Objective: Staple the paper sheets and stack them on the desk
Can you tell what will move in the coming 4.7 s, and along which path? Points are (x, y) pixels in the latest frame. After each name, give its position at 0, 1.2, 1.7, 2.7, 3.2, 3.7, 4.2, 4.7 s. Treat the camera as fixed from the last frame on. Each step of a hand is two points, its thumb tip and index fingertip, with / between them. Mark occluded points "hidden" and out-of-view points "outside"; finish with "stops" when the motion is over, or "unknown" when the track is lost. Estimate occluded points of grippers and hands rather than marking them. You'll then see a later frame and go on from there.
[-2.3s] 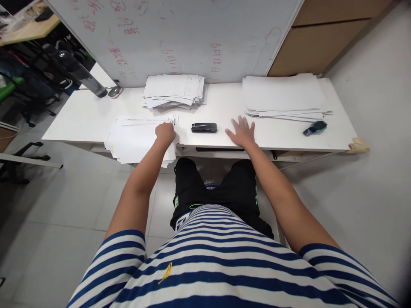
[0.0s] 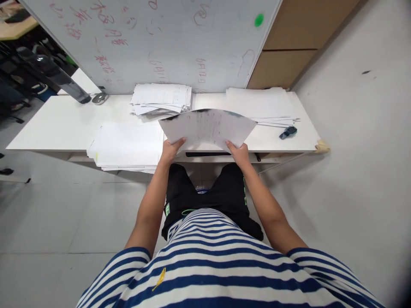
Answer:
white paper sheets with faint print: (207, 130) (228, 155) (221, 157) (240, 156) (246, 149) (261, 105) stops
left hand: (185, 138)/(182, 137) (195, 136)/(193, 131) (203, 119)/(201, 116) (193, 130)/(189, 134) stops
right hand: (226, 140)/(228, 139) (244, 166)/(246, 164) (245, 163)/(245, 162) (265, 166)/(266, 165) (269, 158)/(272, 158) (279, 93)/(288, 83) (231, 120)/(231, 114) (233, 117)/(236, 113)

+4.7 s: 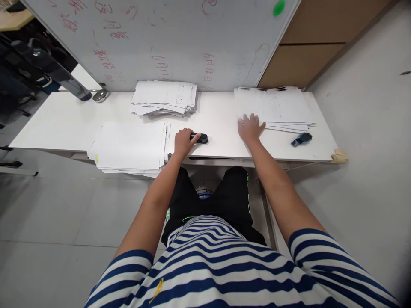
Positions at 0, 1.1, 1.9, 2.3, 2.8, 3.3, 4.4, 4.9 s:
black stapler: (196, 138) (199, 149) stops
white paper sheets with printed text: (130, 145) (130, 145) (130, 145) (130, 145) (130, 147) (130, 147) (130, 150) (125, 89)
left hand: (198, 133)/(194, 135) (161, 141)/(152, 136) (167, 140)/(157, 135) (167, 140)/(158, 136) (158, 139)/(156, 138) (164, 139)/(159, 138) (155, 126)/(155, 127) (102, 58)/(89, 52)
right hand: (241, 120)/(244, 115) (225, 136)/(232, 127) unknown

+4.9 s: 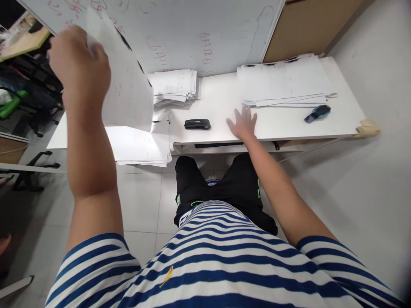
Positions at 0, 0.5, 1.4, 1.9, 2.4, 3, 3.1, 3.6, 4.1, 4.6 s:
white paper sheets with printed text: (123, 81) (144, 56) (241, 104) (249, 100) (253, 103) (245, 114) (246, 114) (249, 107) (249, 112) (251, 143)
left hand: (97, 52)/(87, 48) outside/(46, 38) (187, 92)/(186, 98) (203, 100)/(200, 100) (203, 110)/(201, 109) (207, 113)/(201, 110) (204, 112)/(203, 114) (209, 110)/(207, 106) (209, 117)/(209, 110) (201, 127)/(199, 120)
right hand: (227, 119)/(235, 109) (227, 111)/(242, 90) (326, 112)/(278, 110) (284, 114)/(284, 117) (282, 115)/(285, 117) (278, 120)/(281, 121) (279, 119)/(281, 122) (273, 121)/(279, 117) (275, 130)/(276, 127) (278, 156)/(279, 152)

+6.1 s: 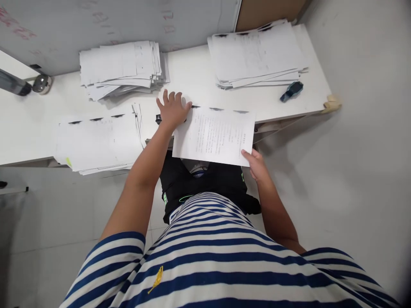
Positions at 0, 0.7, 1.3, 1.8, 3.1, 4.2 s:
black stapler: (168, 118) (173, 116) (171, 113) (169, 113) (161, 111) (161, 111)
white paper sheets with printed text: (215, 135) (235, 130) (242, 114) (255, 35) (260, 52) (260, 52)
white paper sheets with faint print: (98, 143) (98, 143) (98, 143) (98, 143) (98, 143) (90, 147)
left hand: (190, 102)/(182, 93) (172, 115)/(169, 111) (170, 113)/(166, 110) (169, 113)/(165, 111) (147, 111)/(141, 103) (118, 130)/(123, 133)
right hand: (240, 149)/(240, 146) (266, 141)/(266, 139) (274, 128)/(275, 125) (288, 31)/(303, 20) (215, 95)/(225, 75) (214, 101)/(223, 82)

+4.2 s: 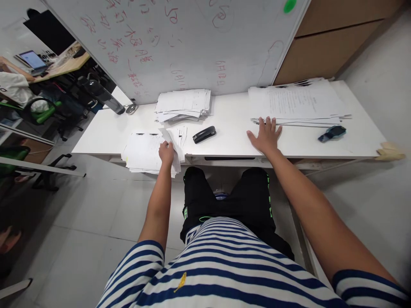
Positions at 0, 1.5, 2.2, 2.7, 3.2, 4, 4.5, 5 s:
white paper sheets with faint print: (149, 151) (150, 151) (151, 150) (151, 150) (151, 150) (151, 150) (165, 151) (203, 142)
left hand: (170, 143)/(172, 146) (176, 138)/(174, 129) (177, 136)/(177, 129) (177, 137)/(175, 128) (173, 132)/(174, 131) (174, 137)/(175, 132) (176, 127)/(176, 129) (222, 117)/(223, 112)
right hand: (249, 132)/(260, 119) (250, 131)/(260, 119) (251, 130)/(260, 119) (251, 131)/(260, 119) (251, 131)/(261, 119) (251, 130)/(260, 119) (252, 130)/(261, 117) (234, 130)/(233, 129)

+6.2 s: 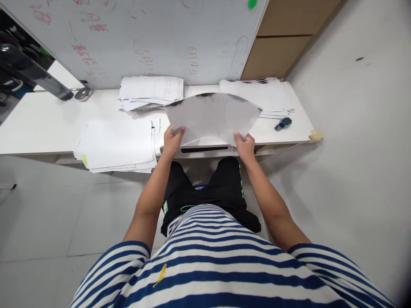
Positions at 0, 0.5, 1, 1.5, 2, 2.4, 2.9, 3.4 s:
black stapler: hidden (183, 124) (186, 129) (188, 130) (183, 132) (186, 132) stops
white paper sheets with faint print: (212, 118) (228, 147) (222, 148) (218, 149) (221, 149) (220, 149) (221, 148) (251, 142)
left hand: (184, 126)/(182, 124) (189, 127)/(181, 118) (189, 132)/(188, 126) (195, 119)/(193, 122) (202, 121)/(199, 117) (201, 118)/(196, 114) (190, 122)/(187, 128) (186, 120)/(186, 128)
right hand: (235, 131)/(235, 133) (247, 158)/(249, 156) (242, 157)/(243, 155) (243, 153)/(242, 153) (243, 154)/(242, 154) (240, 161)/(239, 160) (244, 159)/(243, 158) (274, 157)/(275, 155)

